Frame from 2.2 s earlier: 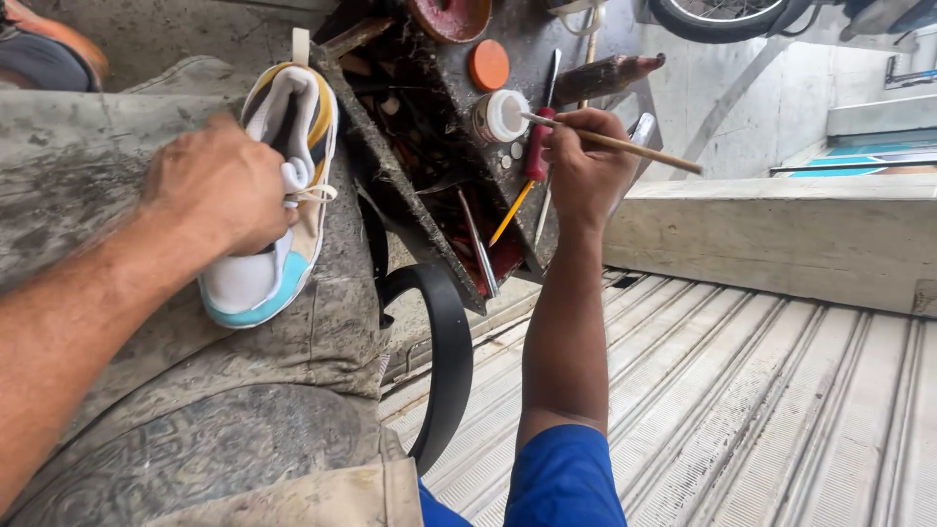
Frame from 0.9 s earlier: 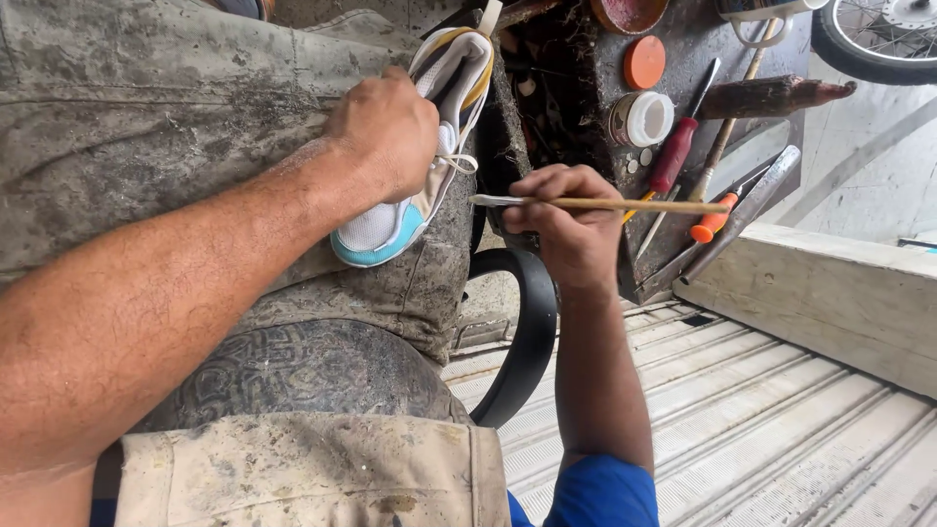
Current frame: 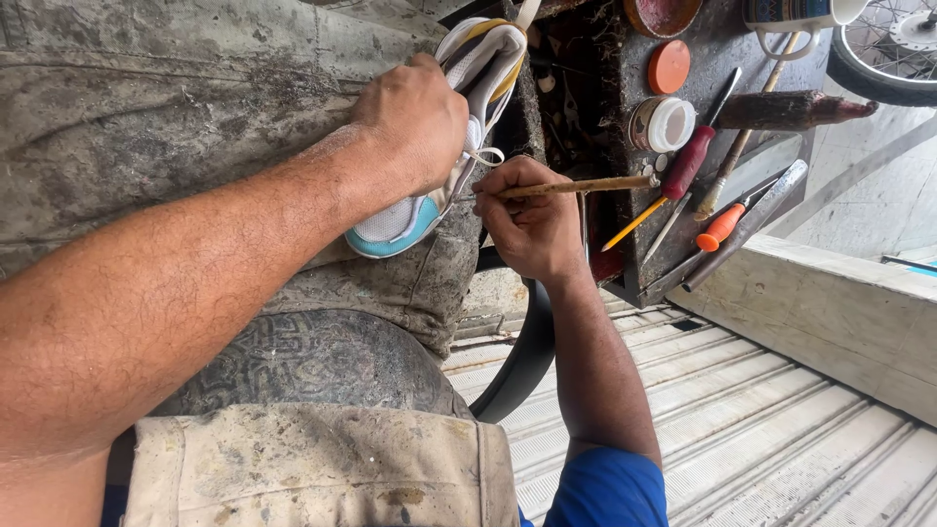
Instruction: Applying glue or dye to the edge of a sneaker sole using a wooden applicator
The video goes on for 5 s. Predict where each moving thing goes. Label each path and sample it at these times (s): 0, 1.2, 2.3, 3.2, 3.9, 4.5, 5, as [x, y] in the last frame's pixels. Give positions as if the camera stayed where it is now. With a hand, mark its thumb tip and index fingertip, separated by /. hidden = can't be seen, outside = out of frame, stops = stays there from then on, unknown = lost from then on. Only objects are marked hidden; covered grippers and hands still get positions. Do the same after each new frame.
white, yellow and turquoise sneaker: [447, 143] [448, 143] [449, 140] [447, 139] [429, 174] [349, 194] [356, 198]
thin wooden applicator brush: [564, 187] [573, 206] [553, 183] [544, 215] [587, 176] [462, 226] [460, 247]
left hand: [432, 137]/[419, 116] [426, 142]/[417, 104] [440, 92]/[419, 93] [440, 86]/[421, 91] [418, 208]/[400, 176] [393, 264]/[324, 217] [408, 296]/[352, 193]
right hand: [483, 199]/[484, 197] [489, 180]/[497, 189] [471, 201]/[489, 200] [483, 197]/[481, 210] [527, 227]/[521, 204] [413, 268]/[411, 246] [413, 285]/[412, 249]

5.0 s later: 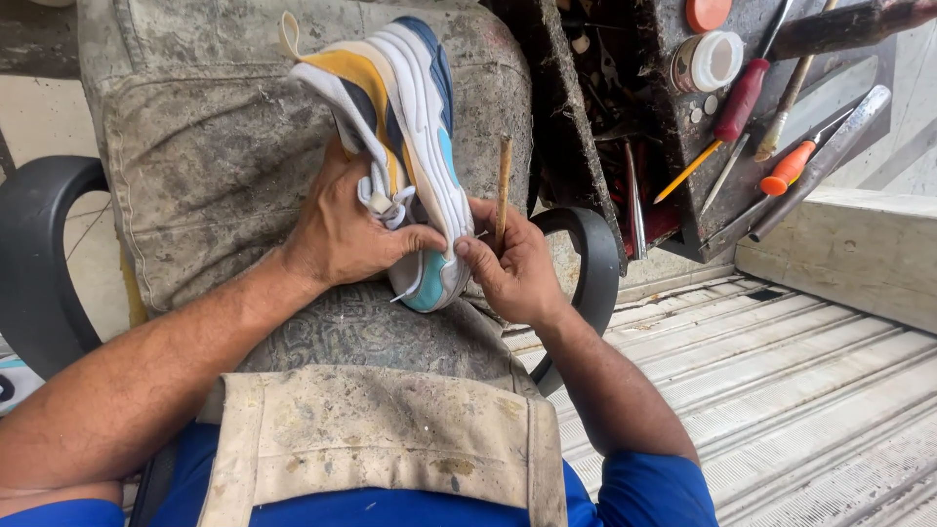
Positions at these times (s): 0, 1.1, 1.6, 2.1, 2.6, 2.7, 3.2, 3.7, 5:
white, yellow and turquoise sneaker: [403, 158] [445, 159] [448, 165] [450, 165] [457, 166] [455, 163] [454, 163] [449, 176] [467, 176]
thin wooden applicator brush: [502, 198] [531, 197] [477, 243] [532, 173] [541, 155] [539, 148] [682, 182] hidden [606, 216]
left hand: [457, 240]/[399, 152] [455, 186]/[423, 171] [457, 180]/[431, 159] [477, 217]/[438, 169] [483, 196]/[435, 171] [485, 193]/[433, 167] [475, 163]/[438, 145] [454, 167]/[423, 149] [470, 183]/[457, 153]
right hand: [461, 237]/[458, 205] [496, 225]/[506, 196] [474, 285]/[470, 163] [491, 223]/[501, 187] [493, 205]/[505, 177] [488, 200]/[505, 172] [575, 210]/[590, 180] outside [522, 192]/[527, 204]

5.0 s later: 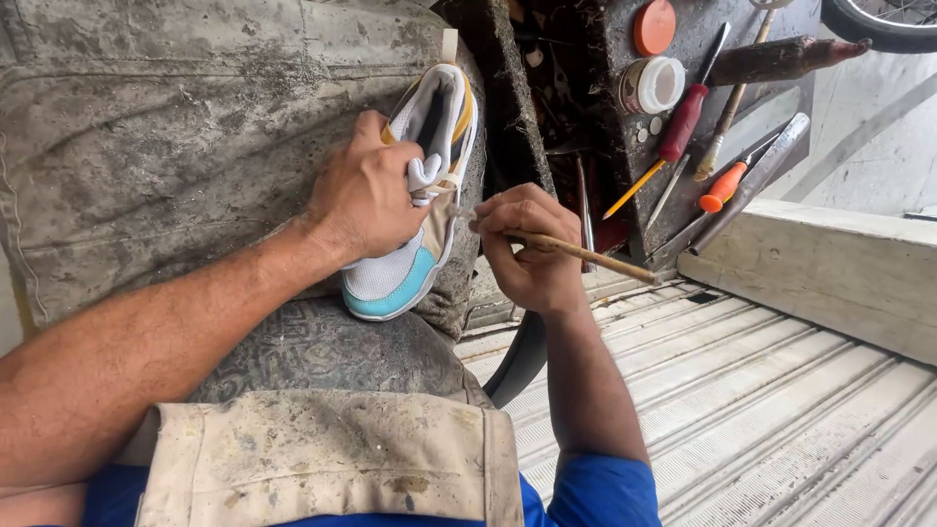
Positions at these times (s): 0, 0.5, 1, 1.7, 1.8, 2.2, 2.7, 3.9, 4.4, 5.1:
white, yellow and turquoise sneaker: [425, 198] [426, 198] [428, 200] [427, 201] [429, 200] [427, 200] [412, 193] [394, 190] [445, 253] [441, 256]
thin wooden applicator brush: [564, 247] [558, 245] [548, 210] [508, 195] [519, 185] [553, 214] [617, 290] [533, 218] [629, 109] [600, 103]
left hand: [427, 205]/[414, 174] [427, 200]/[415, 182] [420, 203]/[415, 178] [414, 192]/[411, 188] [413, 188]/[410, 188] [421, 203]/[411, 187] [424, 195]/[397, 174] [413, 237]/[359, 191] [453, 294]/[361, 204] [487, 232]/[485, 116]
right hand: [481, 220]/[485, 234] [475, 231]/[482, 244] [467, 245]/[479, 241] [451, 233]/[466, 232] [448, 233]/[462, 232] [480, 203]/[500, 209] [557, 257]/[549, 267] [456, 263]/[496, 199] [543, 231]/[526, 82] [511, 206]/[514, 78]

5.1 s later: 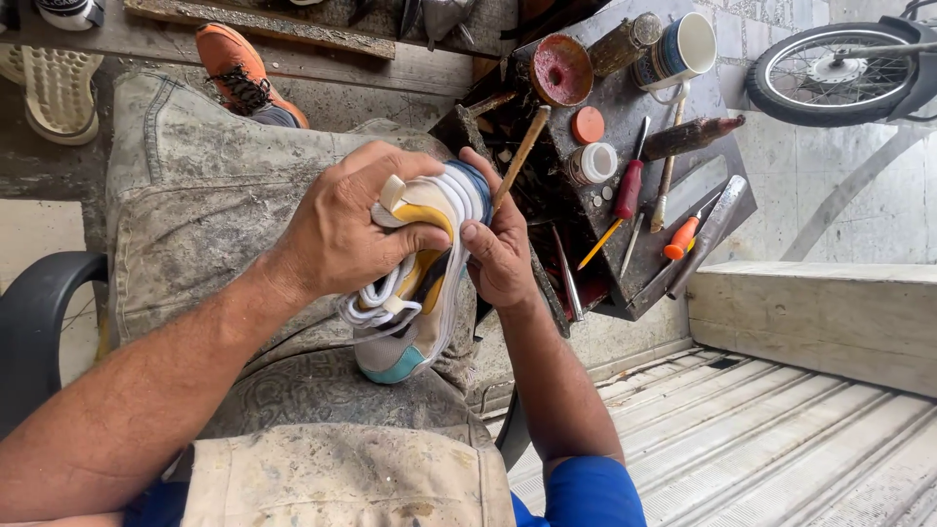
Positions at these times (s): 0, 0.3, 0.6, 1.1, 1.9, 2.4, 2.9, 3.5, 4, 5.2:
white, yellow and turquoise sneaker: [425, 266] [420, 265] [420, 273] [380, 248] [347, 265] [396, 259] [384, 291] [351, 287] [350, 288] [356, 275]
thin wooden applicator brush: [518, 161] [510, 154] [514, 161] [480, 193] [430, 246] [540, 232] [506, 213] [462, 186] [456, 194] [514, 165]
left hand: [451, 242]/[440, 170] [436, 262]/[438, 189] [431, 275]/[438, 202] [383, 234]/[372, 157] [389, 260]/[369, 250] [415, 238]/[403, 217] [401, 260]/[362, 197] [389, 258]/[376, 164] [384, 255]/[366, 165] [381, 176]/[383, 140]
right hand: [468, 228]/[466, 155] [455, 238]/[453, 157] [454, 242]/[460, 169] [427, 278]/[445, 191] [418, 284]/[424, 235] [471, 285]/[506, 201] [444, 262]/[465, 198] [393, 220]/[390, 187] [391, 231]/[392, 186] [468, 195]/[449, 181]

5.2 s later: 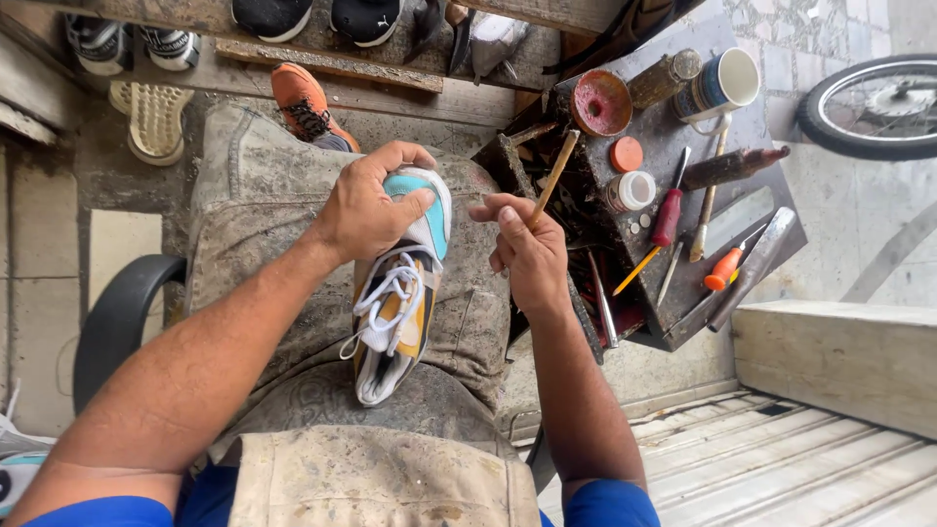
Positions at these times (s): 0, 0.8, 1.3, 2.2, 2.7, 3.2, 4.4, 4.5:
white, yellow and turquoise sneaker: [401, 281] [420, 294] [403, 273] [424, 268] [427, 256] stops
thin wooden applicator brush: [550, 183] [538, 154] [502, 209] [505, 210] [499, 210] [493, 215] stops
left hand: [427, 192]/[431, 160] [474, 218]/[470, 186] [434, 184]/[436, 152] [411, 309]/[428, 282] [437, 260]/[449, 232] [421, 267]/[446, 244] [389, 257]/[426, 231] [388, 259]/[426, 233]
right hand: [506, 210]/[489, 197] [475, 205]/[477, 204] [445, 242]/[439, 214] [465, 241]/[473, 228] [465, 237]/[475, 236] [462, 242]/[477, 243] stops

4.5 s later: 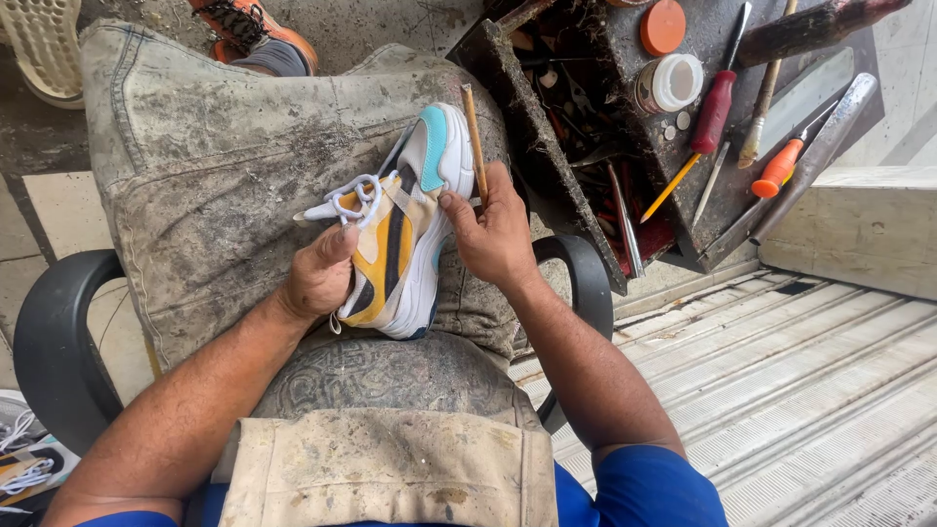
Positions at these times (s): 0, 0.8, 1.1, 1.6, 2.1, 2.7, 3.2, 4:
thin wooden applicator brush: [476, 149] [483, 159] [461, 167] [490, 125] [479, 121] [446, 121] [456, 131] [451, 132]
left hand: [351, 241]/[397, 195] [373, 267]/[390, 184] [359, 274]/[386, 194] [355, 246]/[406, 176] [420, 266]/[418, 229] [395, 287]/[415, 279] [383, 255]/[408, 178] [330, 265]/[406, 198]
right hand: [453, 191]/[472, 193] [430, 224]/[457, 181] [423, 233]/[462, 164] [449, 177]/[461, 153] [456, 165]/[470, 147] [442, 168]/[455, 115] [459, 174]/[452, 102] [457, 174]/[450, 102]

